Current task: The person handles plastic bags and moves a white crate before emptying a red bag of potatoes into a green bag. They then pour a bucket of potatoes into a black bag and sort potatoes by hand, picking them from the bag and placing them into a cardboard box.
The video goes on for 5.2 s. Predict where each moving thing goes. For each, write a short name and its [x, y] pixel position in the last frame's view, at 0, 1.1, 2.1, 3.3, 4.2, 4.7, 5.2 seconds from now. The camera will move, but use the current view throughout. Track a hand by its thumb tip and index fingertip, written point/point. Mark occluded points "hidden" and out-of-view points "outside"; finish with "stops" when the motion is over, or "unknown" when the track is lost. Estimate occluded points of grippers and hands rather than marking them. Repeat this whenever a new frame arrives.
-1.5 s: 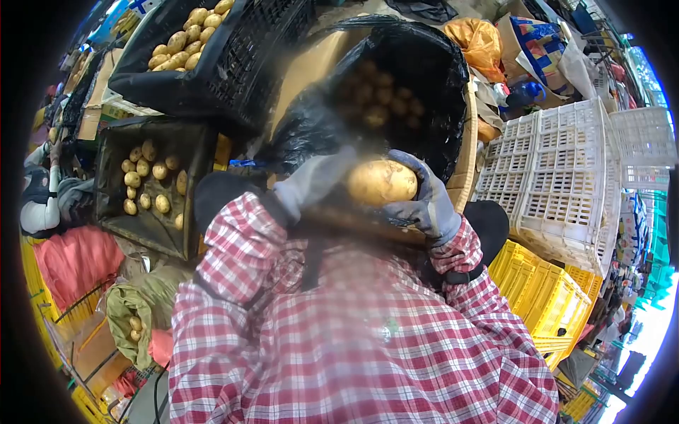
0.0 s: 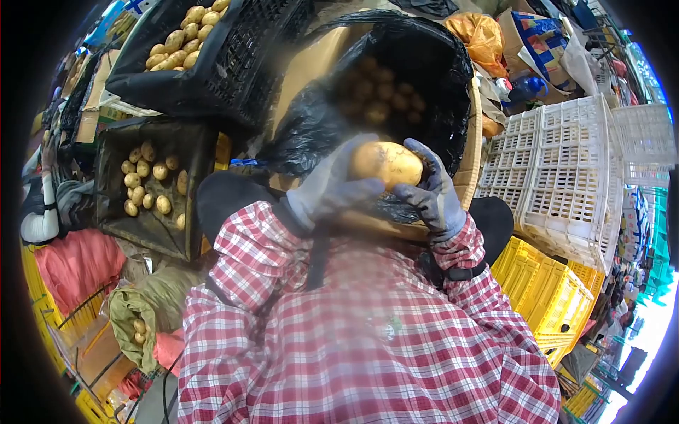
large oblong potato: [386, 165] [444, 156] [320, 212] hidden hidden hidden hidden
left hand: [379, 183]/[379, 146] [370, 158]/[367, 135] [288, 419]/[268, 348] unknown
right hand: [398, 190]/[408, 143] [491, 181]/[499, 150] [410, 276]/[375, 209] [393, 258]/[387, 216] [406, 253]/[395, 226] [397, 264]/[387, 222] [410, 263]/[408, 196]

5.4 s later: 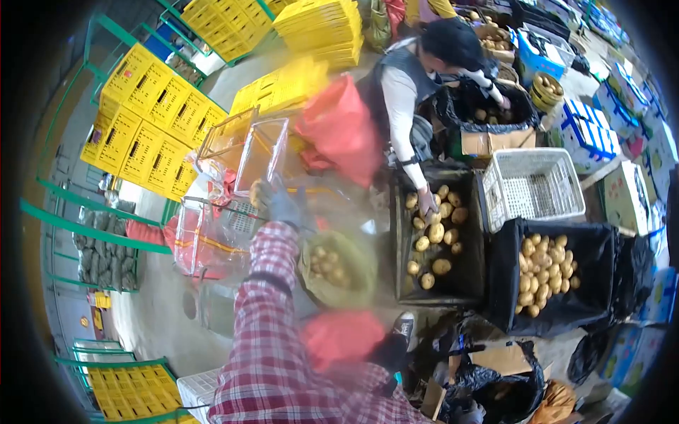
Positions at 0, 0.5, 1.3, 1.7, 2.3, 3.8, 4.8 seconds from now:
open red sack of potatoes: [342, 337] [342, 337] [342, 337] [342, 337] [342, 337] [300, 371] [196, 338]
left hand: [301, 189]/[274, 174] [258, 187]/[241, 177] [311, 406]/[313, 399] outside [219, 400]/[221, 397] [266, 369]/[268, 371] [172, 337]/[170, 339]
right hand: [454, 406]/[465, 395] [460, 384]/[473, 372] [478, 412]/[479, 408] outside [315, 414]/[315, 407] [333, 391]/[330, 388] [196, 343]/[202, 339]

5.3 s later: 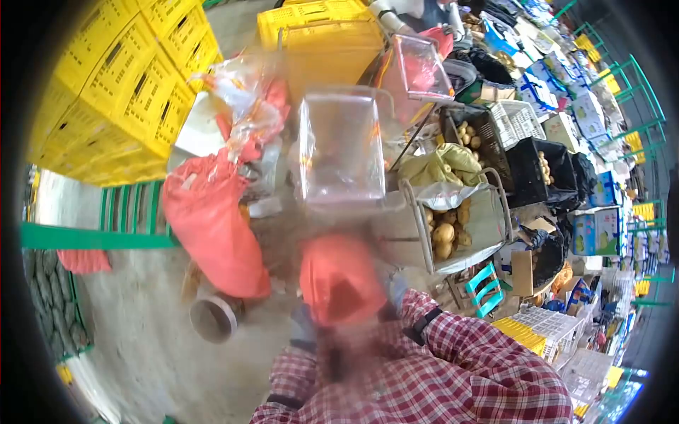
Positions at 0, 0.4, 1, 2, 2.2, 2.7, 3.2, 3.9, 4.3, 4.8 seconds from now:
open red sack of potatoes: [339, 280] [343, 274] [351, 275] [344, 275] [337, 273] [333, 277] [341, 272] [349, 265] stops
left hand: [313, 308]/[311, 310] [312, 299]/[312, 300] [332, 281]/[321, 257] [274, 257]/[286, 247] [318, 274]/[305, 264] [290, 280]/[276, 264] [297, 256]/[300, 255] [231, 316]/[227, 317] [220, 323]/[221, 323] [212, 368]/[211, 365]
right hand: [382, 274]/[377, 275] [386, 260]/[381, 259] [389, 279]/[388, 272] [392, 278]/[404, 265] [368, 278]/[377, 256] [380, 244]/[373, 246] [373, 268]/[370, 268] [378, 331]/[381, 332] [346, 339]/[349, 340] [283, 349]/[285, 340]

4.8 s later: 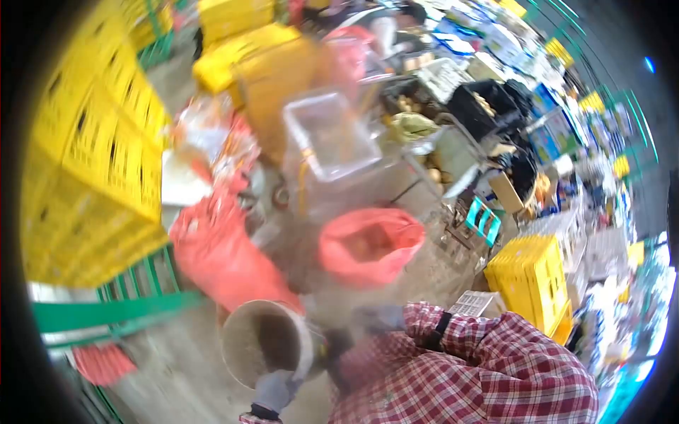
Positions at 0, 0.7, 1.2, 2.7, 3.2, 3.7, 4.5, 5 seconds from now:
dirty round bucket: [274, 344] [531, 232] [559, 203] [531, 216] stops
round yellow potato: hidden hidden hidden hidden [532, 174] [527, 176] [518, 172] [475, 130]
left hand: [296, 384]/[295, 383] [541, 248]/[544, 240] [532, 164]/[528, 164] [505, 161]/[505, 151] [516, 159]/[517, 150] [526, 169]/[525, 174] [516, 169]/[516, 170] [475, 137]/[474, 123]
right hand: [357, 322]/[352, 316] [534, 255]/[534, 245] [564, 220]/[566, 219] [486, 180]/[485, 180] [531, 175]/[534, 173] [529, 177]/[529, 173] [520, 175]/[523, 170] [514, 185]/[511, 187]

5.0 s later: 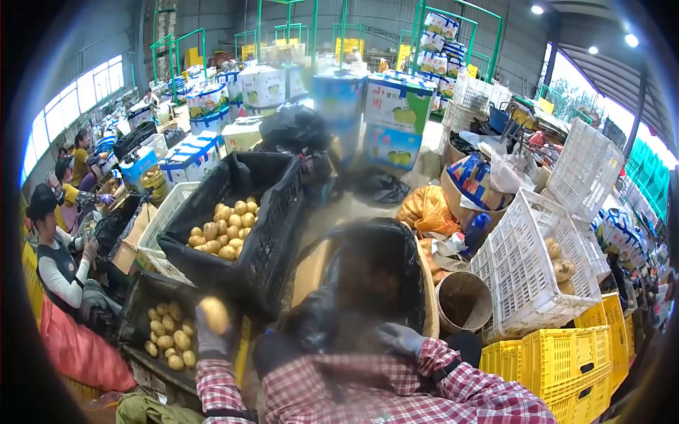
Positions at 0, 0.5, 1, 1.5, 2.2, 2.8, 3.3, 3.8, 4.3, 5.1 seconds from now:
long yellow potato: hidden hidden hidden hidden [371, 312] [370, 338] [326, 326] [187, 356] [200, 371] [200, 371]
oval speckled potato: hidden hidden hidden hidden hidden hidden hidden hidden [353, 270] [360, 324]
left hand: [227, 325]/[199, 308] [234, 301]/[240, 290] [315, 312]/[307, 296] [317, 315]/[315, 303] [333, 312]/[328, 293] [363, 333]/[365, 321] [320, 320]/[312, 307] [196, 341]/[184, 338] [295, 291]/[296, 282] [362, 344]/[354, 312]
right hand: [378, 334]/[379, 328] [375, 385]/[371, 372] [366, 292]/[369, 289] [342, 305]/[347, 303] [373, 318]/[375, 297] [383, 332]/[377, 319] [374, 307]/[368, 311] [357, 281]/[368, 261] [366, 271]/[364, 261] [373, 332]/[367, 314]

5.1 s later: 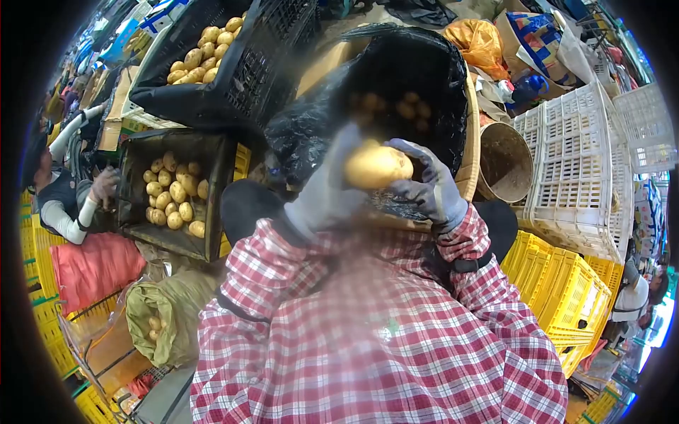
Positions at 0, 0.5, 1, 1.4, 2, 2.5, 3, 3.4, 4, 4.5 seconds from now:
oval speckled potato: [378, 166] [335, 152] [183, 210] [180, 212] [173, 218] stops
yellow potato with dark spot: hidden hidden hidden [378, 90] [380, 154] [326, 145] hidden hidden hidden hidden
left hand: [377, 197]/[370, 143] [332, 165]/[324, 132] [186, 198]/[172, 198] [248, 99]/[260, 93] [336, 140]/[349, 132] [292, 134]/[310, 119] [196, 203]/[191, 201] [184, 161]/[189, 157] [388, 175]/[391, 162] [378, 171]/[386, 155]
right hand: [396, 180]/[390, 149] [374, 122]/[364, 132] [359, 112]/[372, 115] [371, 104]/[378, 79] [401, 169]/[377, 130] [368, 141]/[367, 101] [366, 156]/[366, 140] [374, 135]/[375, 126] [408, 161]/[412, 144] [395, 200]/[401, 149]

